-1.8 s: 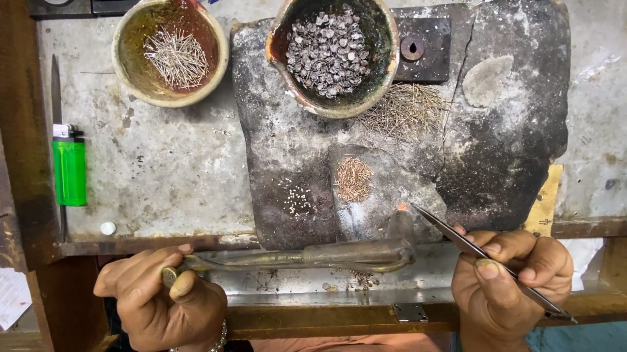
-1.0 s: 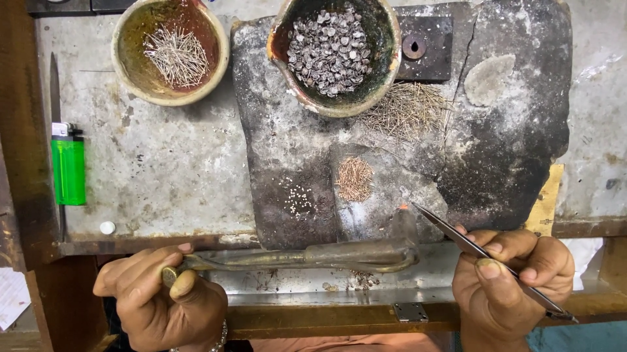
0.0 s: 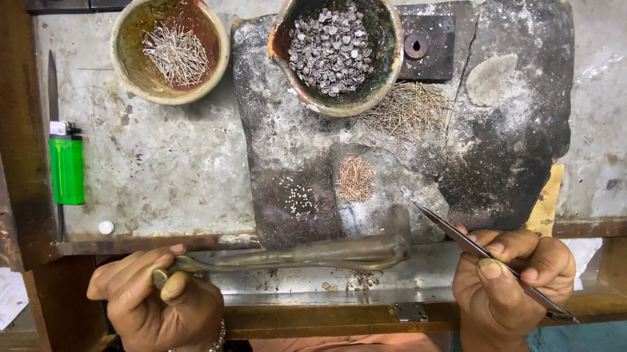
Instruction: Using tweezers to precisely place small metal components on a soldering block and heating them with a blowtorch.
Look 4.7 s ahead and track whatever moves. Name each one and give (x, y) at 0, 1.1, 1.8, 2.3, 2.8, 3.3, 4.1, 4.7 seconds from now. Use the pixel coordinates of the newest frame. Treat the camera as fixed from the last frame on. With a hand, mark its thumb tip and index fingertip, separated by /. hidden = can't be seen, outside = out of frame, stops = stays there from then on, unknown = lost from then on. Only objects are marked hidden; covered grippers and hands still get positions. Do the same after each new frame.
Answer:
brass blowtorch: (294, 257) (269, 249) (255, 249) (256, 252) (257, 247) (261, 247) (288, 255) (287, 259)
long steel tweezers: (494, 262) (461, 319) (493, 259) (531, 243) (535, 197) (536, 218) (509, 249) (507, 251)
tiny metal pin: hidden hidden hidden hidden (405, 164) (408, 168) (406, 194) (406, 197)
left hand: (176, 281)/(165, 267) (145, 281)/(140, 269) (123, 292)/(122, 273) (125, 301)/(123, 279) (126, 295)/(124, 274) (134, 291)/(129, 273) (178, 271)/(171, 257) (176, 277)/(168, 260)
right hand: (489, 264)/(527, 276) (429, 308)/(469, 319) (455, 246)/(507, 262) (503, 249)/(556, 260) (523, 193)/(569, 188) (528, 219)/(597, 218) (501, 249)/(549, 260) (499, 250)/(544, 260)

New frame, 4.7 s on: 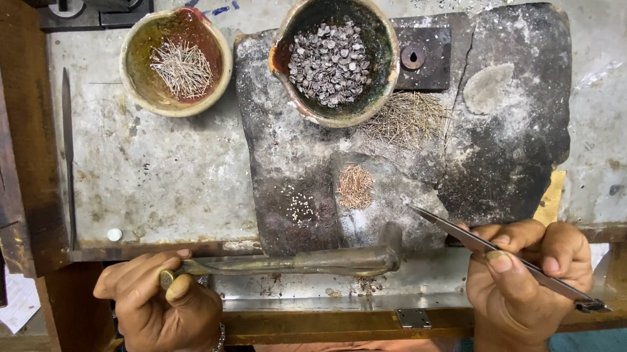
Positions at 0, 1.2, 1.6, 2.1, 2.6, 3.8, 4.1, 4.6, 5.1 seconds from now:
brass blowtorch: (289, 265) (291, 274) (290, 273) (289, 271) (289, 272) (264, 246) (259, 244) (261, 256) (261, 256)
long steel tweezers: (507, 257) (504, 258) (505, 259) (503, 259) (505, 260) (459, 318) (502, 339) (539, 242) (511, 239)
tiny metal pin: (407, 203) (401, 218) (401, 218) (400, 219) (400, 219) hidden hidden hidden hidden
left hand: (181, 284)/(173, 266) (169, 287)/(167, 270) (173, 287)/(169, 269) (171, 285)/(169, 267) (172, 287)/(167, 268) (142, 298)/(143, 278) (138, 298)/(138, 280) (136, 300)/(141, 278) (140, 292)/(136, 277)
right hand: (499, 256)/(544, 266) (498, 257)/(538, 258) (496, 258)/(544, 264) (496, 257)/(542, 264) (497, 259)/(542, 263) (430, 316)/(469, 317) (474, 343)/(514, 340) (502, 225)/(571, 247) (469, 222)/(540, 245)

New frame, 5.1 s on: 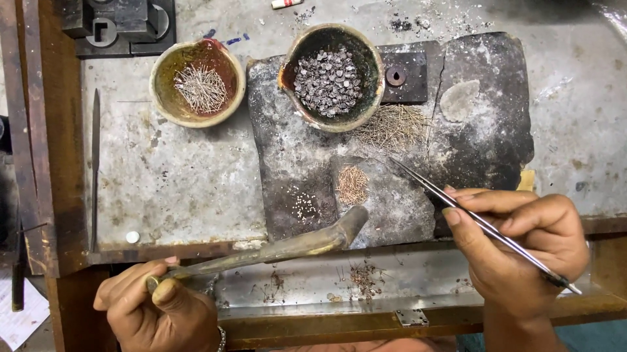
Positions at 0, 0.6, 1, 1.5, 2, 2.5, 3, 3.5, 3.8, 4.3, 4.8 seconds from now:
brass blowtorch: (268, 252) (267, 252) (265, 251) (262, 252) (261, 250) (263, 250) (263, 252) (272, 264) (278, 266) (280, 270) (277, 274)
long steel tweezers: (484, 225) (508, 223) (510, 199) (509, 200) (526, 207) (514, 206) (502, 239) (487, 246) (483, 250) stops
tiny metal pin: hidden hidden hidden (386, 167) (389, 178) (387, 168) (392, 198) (390, 205) (388, 209) (383, 215) (382, 224)
left hand: (163, 280)/(157, 271) (163, 284)/(154, 272) (159, 282)/(153, 270) (157, 287)/(149, 275) (158, 283)/(150, 273) (161, 282)/(153, 270) (155, 282)/(152, 270) (168, 286)/(163, 275) (175, 286)/(171, 277) (177, 286)/(171, 277) (172, 294)/(164, 279)
right hand: (449, 214)/(507, 228) (483, 224)/(545, 217) (487, 181)/(520, 199) (484, 183)/(523, 204) (493, 196)/(539, 211) (477, 201)/(527, 203) (477, 237)/(525, 240) (471, 248)/(514, 245) (469, 253)/(511, 250) (464, 260)/(508, 253) (466, 258)/(509, 255)

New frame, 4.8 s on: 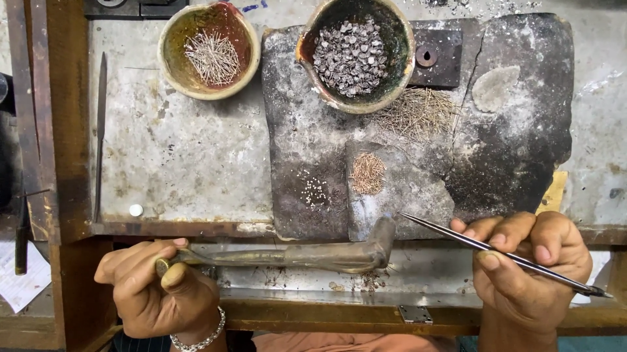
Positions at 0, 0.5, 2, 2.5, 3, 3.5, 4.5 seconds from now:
brass blowtorch: (284, 258) (285, 262) (287, 258) (284, 255) (266, 241) (263, 221) (231, 197)
long steel tweezers: (506, 254) (505, 255) (503, 253) (503, 254) (505, 254) (515, 253) (448, 310)
left hand: (176, 270)/(169, 254) (176, 273)/(169, 256) (176, 267)/(173, 253) (176, 269)/(171, 255) (154, 263)/(150, 253) (145, 265)/(145, 250) (131, 274)/(138, 257)
right hand: (486, 258)/(536, 259) (486, 259)/(535, 260) (485, 258)/(537, 260) (486, 259)/(537, 260) (485, 258)/(535, 262) (503, 258)/(546, 263) (419, 300)/(444, 309)

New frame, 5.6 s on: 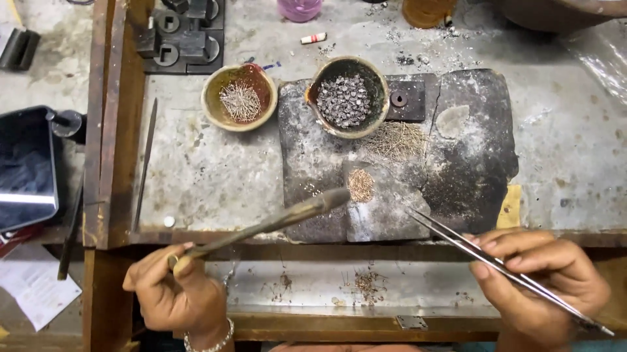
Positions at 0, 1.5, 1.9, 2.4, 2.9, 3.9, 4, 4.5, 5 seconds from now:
brass blowtorch: (269, 224) (296, 248) (295, 250) (288, 243) (296, 248) (297, 245) (294, 243) (299, 242) (317, 245)
long steel tweezers: (507, 272) (462, 265) (466, 267) (478, 264) (470, 268) (487, 267) stops
left hand: (182, 253)/(186, 250) (214, 254)/(206, 251) (212, 255)/(204, 252) (203, 254)/(195, 249) (212, 254)/(204, 251) (214, 251)/(205, 249) (210, 249)/(199, 247) (217, 248)/(208, 246) (236, 244)/(228, 240)
right hand: (475, 269)/(512, 268) (446, 274)/(475, 268) (450, 273)/(480, 269) (456, 265)/(491, 267) (453, 270)/(483, 273) (467, 267)/(496, 267) (469, 264)/(501, 266) (468, 267)/(498, 268) (467, 272)/(498, 272)

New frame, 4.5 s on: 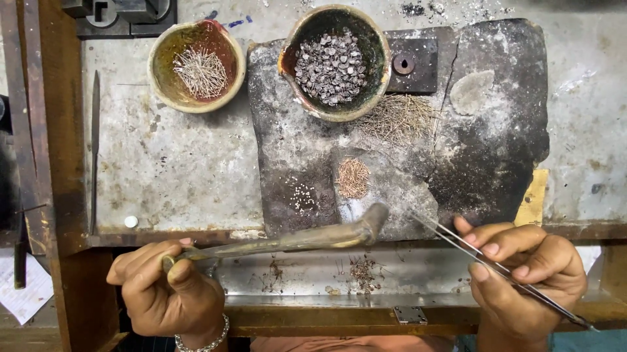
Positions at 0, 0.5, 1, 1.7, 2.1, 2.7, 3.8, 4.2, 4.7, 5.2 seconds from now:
brass blowtorch: (282, 243) (302, 248) (303, 246) (248, 237) (242, 234) (255, 236) (270, 235) (270, 235) (268, 249) (274, 257)
long steel tweezers: (502, 271) (502, 273) (505, 273) (482, 279) (456, 273) (507, 281) (500, 273) (502, 277) (482, 278) (471, 287)
left hand: (179, 261)/(172, 254) (201, 256)/(195, 248) (201, 258)/(195, 249) (133, 274)/(139, 267) (122, 279)/(130, 274) (140, 270)/(142, 264) (170, 264)/(160, 255) (169, 268)/(162, 257) (165, 267)/(159, 259) (168, 270)/(166, 258)
right hand: (481, 273)/(518, 278) (478, 278)/(518, 282) (481, 275)/(520, 280) (464, 281)/(506, 292) (424, 266)/(465, 272) (471, 266)/(521, 289) (495, 261)/(521, 278) (493, 265)/(522, 292) (461, 272)/(496, 293) (455, 284)/(484, 297)

